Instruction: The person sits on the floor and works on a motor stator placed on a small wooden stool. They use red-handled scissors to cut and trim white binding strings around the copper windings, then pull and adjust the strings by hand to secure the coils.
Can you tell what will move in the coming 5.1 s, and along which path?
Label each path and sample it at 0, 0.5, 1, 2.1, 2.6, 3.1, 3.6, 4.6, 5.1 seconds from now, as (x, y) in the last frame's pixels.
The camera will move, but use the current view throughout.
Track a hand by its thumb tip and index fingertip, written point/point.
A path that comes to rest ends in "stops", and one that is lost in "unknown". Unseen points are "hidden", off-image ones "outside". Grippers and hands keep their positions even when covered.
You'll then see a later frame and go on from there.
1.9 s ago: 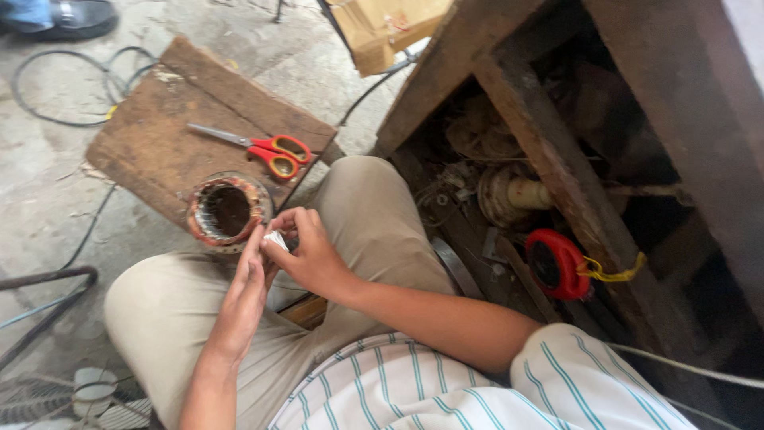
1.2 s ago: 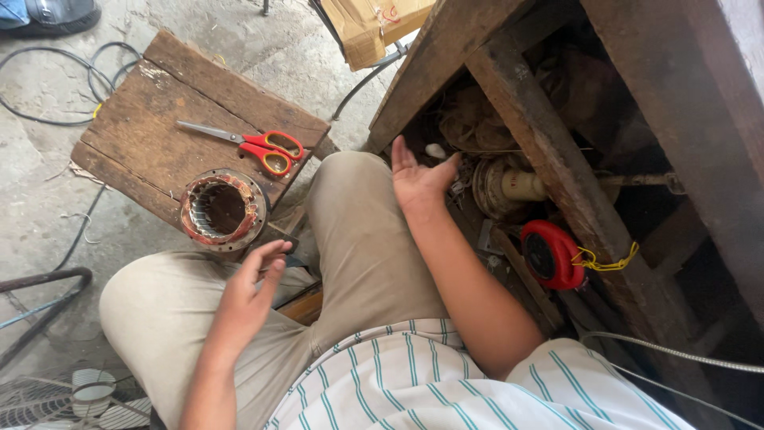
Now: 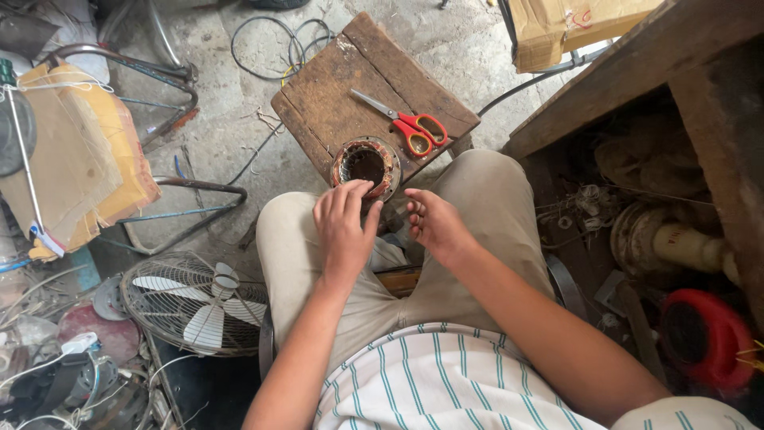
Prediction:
copper-wound motor stator: (365, 168) (365, 168) (369, 177) (380, 148) (382, 144) (374, 145) (376, 145) stops
left hand: (380, 204)/(369, 184) (396, 204)/(375, 184) (392, 210)/(377, 195) (344, 157)/(332, 136) (344, 154)/(340, 141) (338, 148)/(335, 144) (383, 185)/(375, 168) (375, 189)/(361, 169) (362, 171)/(357, 167)
right hand: (415, 191)/(406, 192) (425, 189)/(424, 190) (428, 198)/(432, 192) (354, 195)/(404, 122) (361, 181)/(397, 115) (355, 186)/(386, 110) (404, 218)/(412, 207) (406, 251)/(409, 232) (404, 251)/(404, 232)

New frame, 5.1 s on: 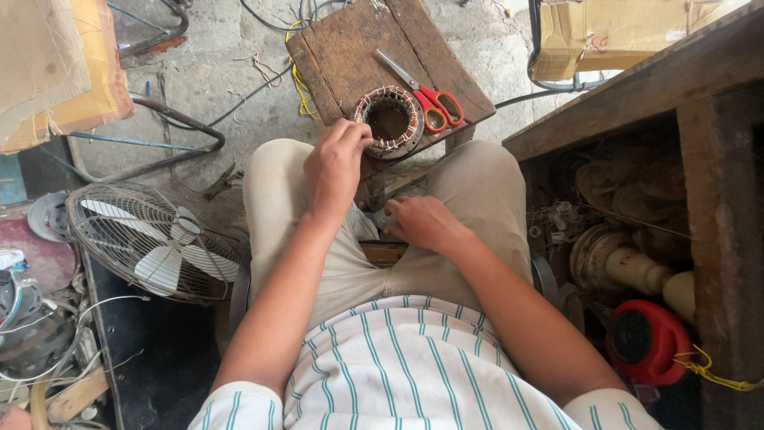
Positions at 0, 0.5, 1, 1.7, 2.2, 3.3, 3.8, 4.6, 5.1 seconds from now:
red-handled scissors: (420, 91) (420, 91) (420, 91) (420, 91) (420, 91) (420, 91) (420, 91) (434, 115) (458, 121)
left hand: (370, 142)/(366, 137) (274, 114)/(220, 101) (403, 152)/(389, 127) (380, 148)/(387, 136) (404, 138)/(401, 132) (394, 133)/(390, 130) (406, 141)/(402, 135) (397, 139)/(394, 139) (400, 140)/(392, 134)
right hand: (388, 232)/(391, 214) (388, 232)/(392, 214) (387, 234)/(390, 215) (421, 160)/(425, 150) (415, 160)/(419, 152) (419, 157)/(423, 149) (438, 153)/(443, 119) (441, 150)/(460, 134) (452, 154)/(445, 142)

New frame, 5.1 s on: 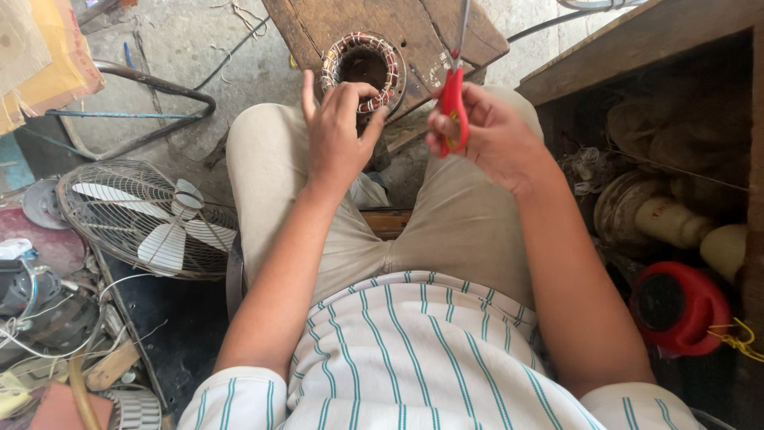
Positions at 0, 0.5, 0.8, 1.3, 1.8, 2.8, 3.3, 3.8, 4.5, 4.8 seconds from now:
copper-wound motor stator: (363, 74) (344, 61) (343, 64) (347, 66) (346, 71) (340, 75) (336, 77) (330, 75) stops
red-handled scissors: (455, 69) (369, 159) (365, 154) (362, 149) (372, 157) (354, 147) (345, 123) (363, 131) (363, 170) (365, 166)
left hand: (381, 104)/(371, 97) (344, 90)/(335, 72) (342, 91)/(335, 75) (348, 98)/(339, 82) (347, 111)/(340, 94) (345, 114)/(336, 102) (354, 118)/(342, 101) (340, 108)/(332, 98) (341, 110)/(327, 95) (331, 99)/(318, 96)
right hand: (444, 117)/(436, 101) (401, 187)/(371, 184) (395, 181)/(370, 181) (378, 184)/(370, 178) (377, 186)/(386, 192) (360, 172)/(381, 179) (379, 134)/(366, 151) (371, 157)/(377, 158) (387, 192)/(399, 205) (385, 190)/(400, 203)

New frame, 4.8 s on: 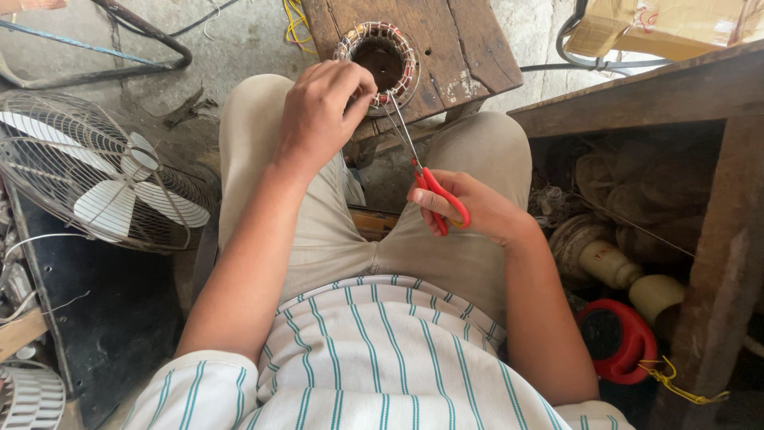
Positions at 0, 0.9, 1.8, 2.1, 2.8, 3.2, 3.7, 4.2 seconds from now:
red-handled scissors: (420, 168) (428, 164) (445, 135) (444, 134) (447, 134) (442, 134) (442, 132) (431, 127)
left hand: (371, 89)/(363, 84) (374, 101)/(368, 89) (351, 87)/(349, 78) stops
right hand: (411, 193)/(416, 208) (423, 194)/(427, 202) (445, 171)/(457, 128) (446, 170)/(455, 126) (447, 167)/(457, 124) (444, 168)/(453, 123) (443, 165)/(451, 121) (434, 160)/(436, 117)

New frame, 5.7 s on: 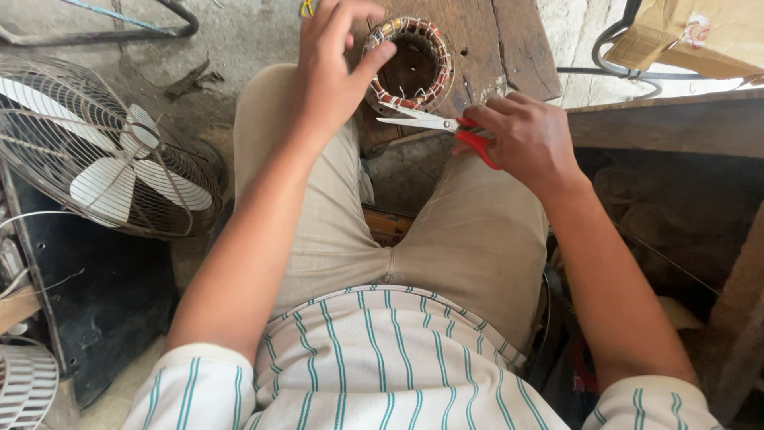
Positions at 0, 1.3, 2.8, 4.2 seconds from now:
copper-wound motor stator: (407, 64) (408, 69) (428, 79) (428, 79)
red-handled scissors: (451, 124) (440, 127) (465, 217) (507, 89)
left hand: (388, 43)/(374, 16) (423, 28)/(407, 26) (433, 159)/(428, 161) (438, 118)/(439, 110)
right hand: (456, 146)/(469, 118) (445, 154)/(457, 114) (492, 251)/(432, 236) (496, 131)/(548, 90)

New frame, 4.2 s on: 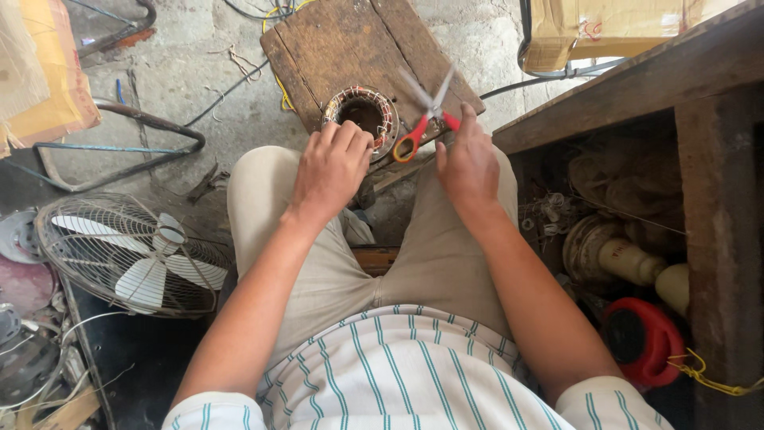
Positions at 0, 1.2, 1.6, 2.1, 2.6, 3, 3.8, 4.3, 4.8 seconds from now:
red-handled scissors: (433, 112) (417, 81) (421, 83) (428, 81) (421, 80) stops
left hand: (369, 150)/(367, 144) (363, 122)/(351, 121) (366, 135)/(354, 124) (360, 127)/(345, 120) (366, 155)/(364, 154) (361, 148)/(358, 140) (356, 130)/(355, 122) (368, 167)/(368, 131) (361, 156)/(359, 153)
right hand: (439, 148)/(466, 104) (417, 143)/(436, 107) (407, 144)/(443, 77) (418, 128)/(433, 90) (411, 122)/(423, 96) (403, 128)/(406, 119) (372, 160)/(379, 152) (384, 152)/(390, 150) (392, 128)/(403, 94)

